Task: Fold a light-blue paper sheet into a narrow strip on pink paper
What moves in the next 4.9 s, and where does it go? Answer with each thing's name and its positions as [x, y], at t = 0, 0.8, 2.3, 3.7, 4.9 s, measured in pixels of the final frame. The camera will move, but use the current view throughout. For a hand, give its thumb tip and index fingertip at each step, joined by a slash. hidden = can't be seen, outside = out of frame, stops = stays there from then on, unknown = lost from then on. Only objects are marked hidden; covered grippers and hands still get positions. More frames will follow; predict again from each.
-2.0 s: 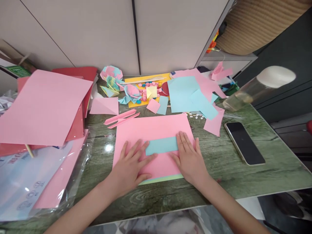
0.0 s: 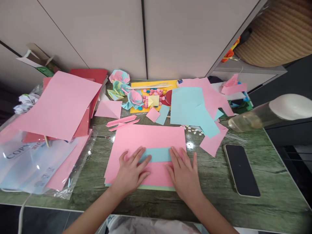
light-blue paper sheet: [157, 155] [151, 155] [152, 148] [151, 157] [153, 146]
left hand: [149, 171]/[151, 157] [149, 177]/[152, 159] [145, 151]/[142, 143] [144, 158]/[145, 149] [139, 149]/[140, 141]
right hand: [169, 164]/[170, 150] [154, 162]/[152, 149] [164, 151]/[170, 153] [157, 155]/[159, 159] [165, 147]/[169, 150]

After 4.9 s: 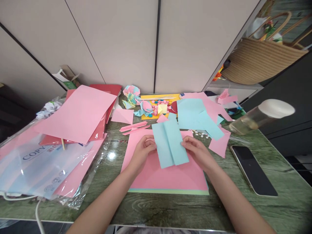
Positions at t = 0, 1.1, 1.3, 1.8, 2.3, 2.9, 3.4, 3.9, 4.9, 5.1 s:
light-blue paper sheet: [170, 144] [173, 176] [171, 170] [170, 169] [166, 182] [179, 160] [175, 173] [170, 167] [172, 179] [170, 178]
left hand: [158, 146]/[157, 140] [168, 164]/[169, 166] [164, 159]/[164, 161] [163, 159]/[161, 160] [164, 167]/[165, 169] [151, 144]/[152, 147] [169, 159]/[169, 161] [160, 151]/[161, 154] [167, 167]/[169, 169] [167, 167]/[168, 168]
right hand: [181, 143]/[185, 147] [175, 163]/[175, 168] [184, 160]/[187, 164] [183, 156]/[182, 158] [172, 165]/[174, 170] [188, 150]/[191, 155] [174, 161]/[173, 164] [187, 158]/[189, 162] [173, 165]/[173, 170] [171, 165]/[171, 169]

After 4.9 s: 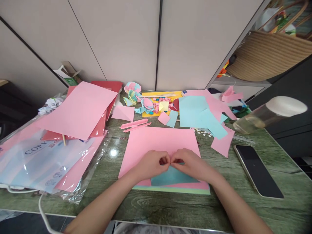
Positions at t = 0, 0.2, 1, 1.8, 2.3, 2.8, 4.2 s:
light-blue paper sheet: [172, 177] [170, 176] [184, 158] [176, 175] [165, 160] [171, 157] [172, 164]
left hand: [167, 165]/[169, 167] [167, 165]/[169, 166] [155, 146]/[155, 148] [168, 163]/[172, 165] [156, 147]/[155, 149] [160, 150]/[159, 151] [161, 148]/[161, 149]
right hand: [173, 163]/[173, 168] [171, 163]/[171, 167] [187, 149]/[187, 152] [175, 162]/[174, 165] [190, 152]/[191, 155] [183, 149]/[183, 152] [182, 151]/[184, 155]

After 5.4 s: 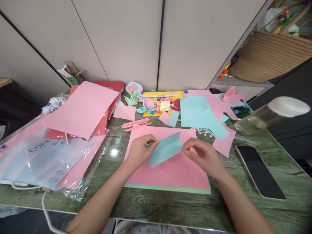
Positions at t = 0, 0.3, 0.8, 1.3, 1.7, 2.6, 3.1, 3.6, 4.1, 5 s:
light-blue paper sheet: [166, 149] [169, 138] [187, 184] [171, 169] [169, 179] [175, 190] [173, 189] [173, 171] [170, 165] [170, 157]
left hand: [158, 142]/[157, 145] [162, 141]/[160, 145] [169, 152]/[174, 141] [162, 150]/[157, 153] [160, 156]/[162, 157] [171, 162]/[171, 169] [170, 163]/[172, 169] [164, 152]/[159, 155] [163, 145]/[155, 150] [160, 141]/[155, 142]
right hand: [185, 151]/[184, 152] [176, 146]/[172, 143] [181, 152]/[174, 150] [180, 147]/[185, 152] [173, 154]/[178, 155] [173, 161]/[175, 164] [174, 161]/[175, 165] [179, 144]/[181, 148] [182, 140]/[187, 147] [183, 140]/[187, 145]

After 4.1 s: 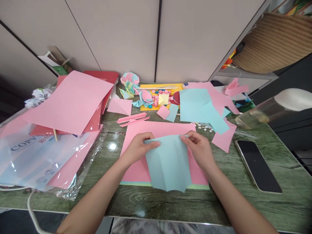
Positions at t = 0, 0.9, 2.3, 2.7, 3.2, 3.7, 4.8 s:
light-blue paper sheet: [169, 162] [169, 154] [168, 149] [167, 149] [162, 145] [165, 136] [162, 132]
left hand: [161, 142]/[152, 147] [157, 137]/[153, 138] [157, 138]/[158, 130] [157, 137]/[157, 129] [153, 133]/[153, 126] [157, 138]/[156, 125] [159, 140]/[157, 125]
right hand: [182, 136]/[186, 143] [183, 136]/[187, 142] [188, 133]/[195, 143] [186, 133]/[193, 142] [183, 135]/[180, 136] [185, 134]/[182, 131] [191, 130]/[187, 128]

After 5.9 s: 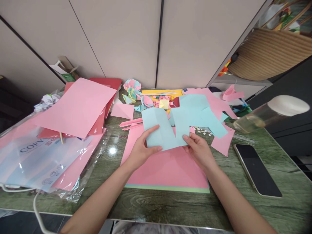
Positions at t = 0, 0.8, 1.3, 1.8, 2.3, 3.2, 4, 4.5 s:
light-blue paper sheet: [159, 130] [153, 126] [172, 143] [171, 161] [171, 167] [171, 169] [175, 174] [175, 171]
narrow light-blue paper strip: hidden [188, 121] [178, 126] stops
left hand: [163, 147]/[158, 126] [159, 144]/[154, 124] [169, 164]/[175, 140] [168, 148]/[163, 139] [171, 155]/[164, 147] [169, 154]/[160, 153] [171, 158]/[174, 151] [170, 160]/[172, 144]
right hand: [185, 136]/[185, 142] [190, 132]/[188, 138] [178, 145]/[174, 132] [169, 153]/[163, 149] [176, 147]/[183, 155] [175, 148]/[184, 156] [181, 145]/[182, 152] [178, 145]/[180, 151]

